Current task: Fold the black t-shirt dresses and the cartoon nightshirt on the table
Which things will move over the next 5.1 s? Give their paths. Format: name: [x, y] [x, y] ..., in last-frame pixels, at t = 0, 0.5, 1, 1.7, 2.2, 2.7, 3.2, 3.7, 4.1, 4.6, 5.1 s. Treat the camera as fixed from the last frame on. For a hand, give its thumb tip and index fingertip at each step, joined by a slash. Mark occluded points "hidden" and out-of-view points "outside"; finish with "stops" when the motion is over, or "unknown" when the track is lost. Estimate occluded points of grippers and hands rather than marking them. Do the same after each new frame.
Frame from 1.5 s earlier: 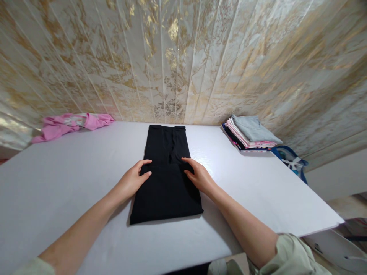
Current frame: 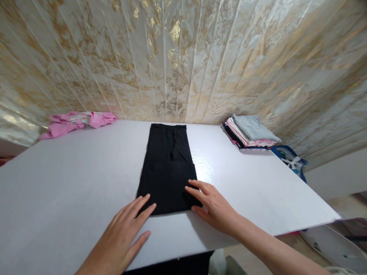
left hand: [149, 228]/[156, 204] [143, 204]/[139, 192] [142, 210]/[142, 205] [141, 219]/[141, 217] [137, 217]/[147, 209] [144, 221]/[147, 209] [136, 212]/[146, 206] [137, 212]/[146, 207] [138, 213]/[145, 209] [142, 212]/[148, 207] [138, 212]/[147, 205]
right hand: [196, 203]/[186, 188] [197, 202]/[193, 192] [200, 205]/[193, 202] [205, 208]/[198, 208] [206, 212]/[192, 204] [201, 207]/[192, 205] [201, 207]/[194, 205] [205, 210]/[188, 204] [201, 209]/[191, 207] stops

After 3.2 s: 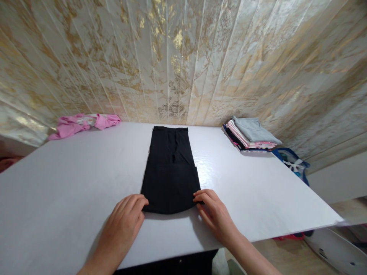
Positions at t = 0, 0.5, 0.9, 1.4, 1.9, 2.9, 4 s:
left hand: [138, 210]/[148, 205] [139, 211]/[148, 206] [140, 212]/[147, 208] [144, 210]/[150, 206] [140, 211]/[149, 204] [180, 242]/[182, 206] [145, 226]/[153, 209]
right hand: [202, 206]/[194, 204] [205, 210]/[189, 203] [201, 209]/[191, 206] [200, 206]/[192, 207] [201, 209]/[191, 205] [184, 196]/[173, 189] [182, 190]/[172, 183]

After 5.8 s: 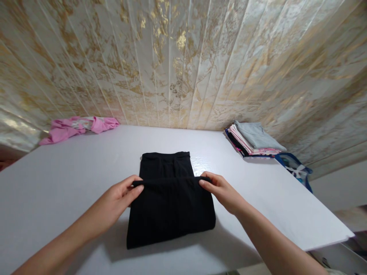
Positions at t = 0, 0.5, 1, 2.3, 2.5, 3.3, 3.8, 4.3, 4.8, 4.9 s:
black t-shirt dress: [170, 200] [168, 182] [168, 181] [165, 176] [165, 175] [164, 176] stops
left hand: [147, 188]/[146, 191] [152, 154]/[149, 159] [149, 157]/[145, 161] [145, 152]/[144, 155] [145, 151]/[144, 153] [138, 181]/[138, 177] [145, 195]/[146, 181] [166, 196]/[170, 184] [185, 212]/[185, 190] [185, 220]/[188, 194]
right hand: [198, 182]/[202, 187] [186, 153]/[190, 157] [187, 155]/[189, 158] [186, 154]/[186, 156] [188, 153]/[188, 155] [157, 167]/[151, 159] unknown

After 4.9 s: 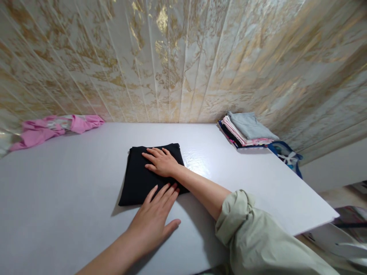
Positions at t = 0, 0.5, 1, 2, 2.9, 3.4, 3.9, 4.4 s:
black t-shirt dress: [153, 174] [154, 174] [141, 178] stops
left hand: [178, 218]/[180, 191] [178, 207]/[182, 186] [159, 180]/[153, 187] [165, 188]/[166, 186] [165, 190]/[166, 186] [154, 219]/[151, 208] [149, 219]/[149, 220] [149, 197]/[150, 202]
right hand: [145, 166]/[142, 154] [153, 161]/[147, 156] [189, 164]/[183, 160] [180, 165]/[178, 162] [184, 164]/[178, 162] [172, 186]/[164, 185] [175, 181]/[169, 183] [172, 192]/[166, 195]

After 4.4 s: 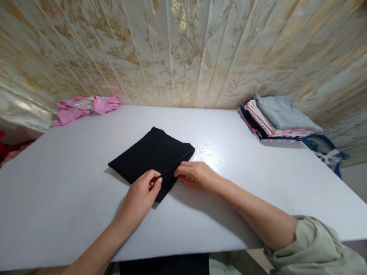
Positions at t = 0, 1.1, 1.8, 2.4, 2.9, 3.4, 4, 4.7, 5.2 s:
left hand: [160, 178]/[161, 182] [162, 187]/[163, 189] [166, 194]/[169, 188] [155, 208]/[153, 203] [156, 199]/[159, 191] [155, 198]/[158, 191] [160, 189]/[161, 186] [162, 198]/[163, 177] [154, 202]/[155, 180]
right hand: [182, 177]/[176, 178] [174, 181]/[174, 182] [192, 158]/[187, 152] [196, 152]/[190, 150] [189, 160]/[182, 156] [169, 182]/[164, 183] [167, 180]/[166, 181] [178, 165]/[174, 154] [200, 146]/[196, 141]

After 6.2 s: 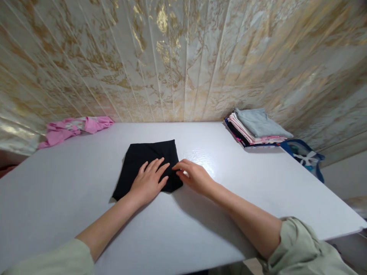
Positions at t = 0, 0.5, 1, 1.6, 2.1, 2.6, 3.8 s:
black t-shirt dress: [150, 168] [139, 176] [140, 175] [138, 173] [140, 175] [140, 176] [137, 176]
left hand: [165, 177]/[169, 165] [161, 167]/[164, 161] [164, 170]/[168, 159] [171, 175]/[178, 167] [137, 211]/[139, 205] [129, 204]/[129, 203] [129, 218]/[135, 214]
right hand: [180, 173]/[172, 172] [159, 218]/[151, 218] [182, 166]/[180, 163] [188, 166]/[180, 165] [180, 175]/[167, 172] [180, 175]/[167, 172] [143, 187]/[146, 187]

